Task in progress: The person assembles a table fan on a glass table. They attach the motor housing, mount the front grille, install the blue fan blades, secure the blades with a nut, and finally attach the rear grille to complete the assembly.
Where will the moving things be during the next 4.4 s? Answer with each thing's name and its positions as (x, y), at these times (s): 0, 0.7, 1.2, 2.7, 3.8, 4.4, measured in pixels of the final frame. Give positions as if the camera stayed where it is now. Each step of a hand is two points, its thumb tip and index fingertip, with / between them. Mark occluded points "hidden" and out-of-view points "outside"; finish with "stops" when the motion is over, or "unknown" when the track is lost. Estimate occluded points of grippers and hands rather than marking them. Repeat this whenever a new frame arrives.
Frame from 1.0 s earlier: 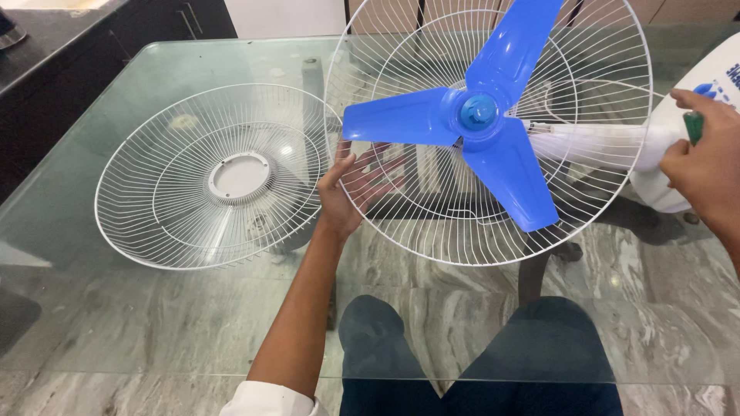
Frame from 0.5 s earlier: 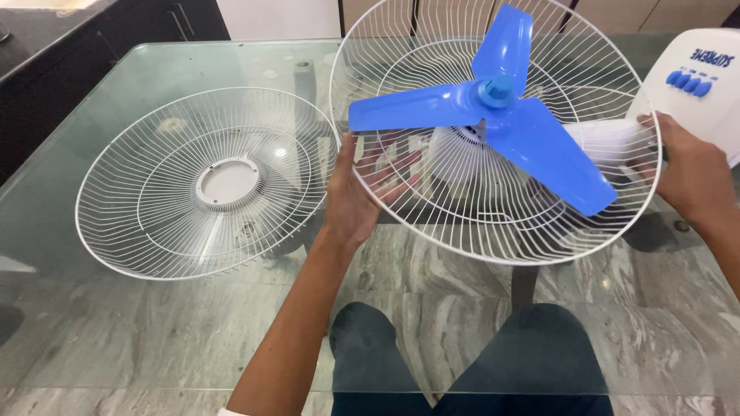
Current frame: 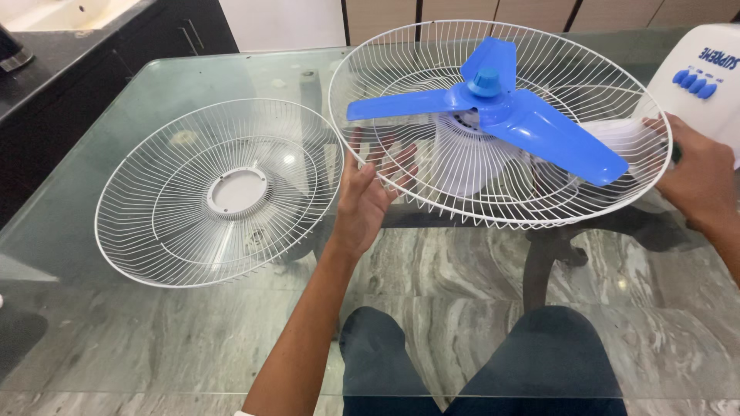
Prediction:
white wire grille with logo cap: (236, 192) (236, 192) (210, 154) (489, 94) (489, 89) (486, 88)
green-handled screwdriver: (675, 151) (613, 130) (507, 179) outside hidden hidden
left hand: (370, 165)/(363, 123) (299, 236)/(275, 209) (267, 202)/(255, 188) (340, 147)/(315, 139) (368, 119)/(330, 109) (372, 136)/(330, 113)
right hand: (637, 155)/(654, 123) (591, 131)/(580, 111) (503, 188)/(485, 172) (702, 80)/(683, 101) (647, 108)/(658, 113) (650, 54)/(619, 58)

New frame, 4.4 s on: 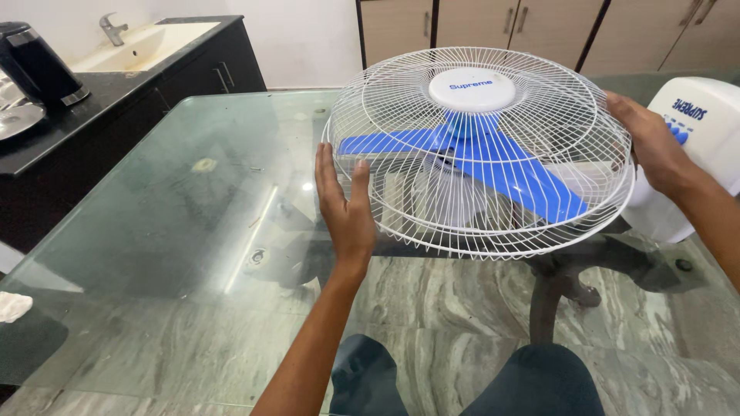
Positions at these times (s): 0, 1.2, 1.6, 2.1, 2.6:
green-handled screwdriver: hidden hidden hidden (673, 181) (567, 257)
left hand: (359, 163)/(326, 143) (352, 160)/(325, 139) (351, 161)/(325, 137) (341, 184)/(321, 159) (358, 256)/(338, 241)
right hand: (614, 95)/(591, 99) (630, 91)/(609, 101) (635, 90)/(614, 100) (701, 147)/(667, 153) (569, 268)/(565, 245)

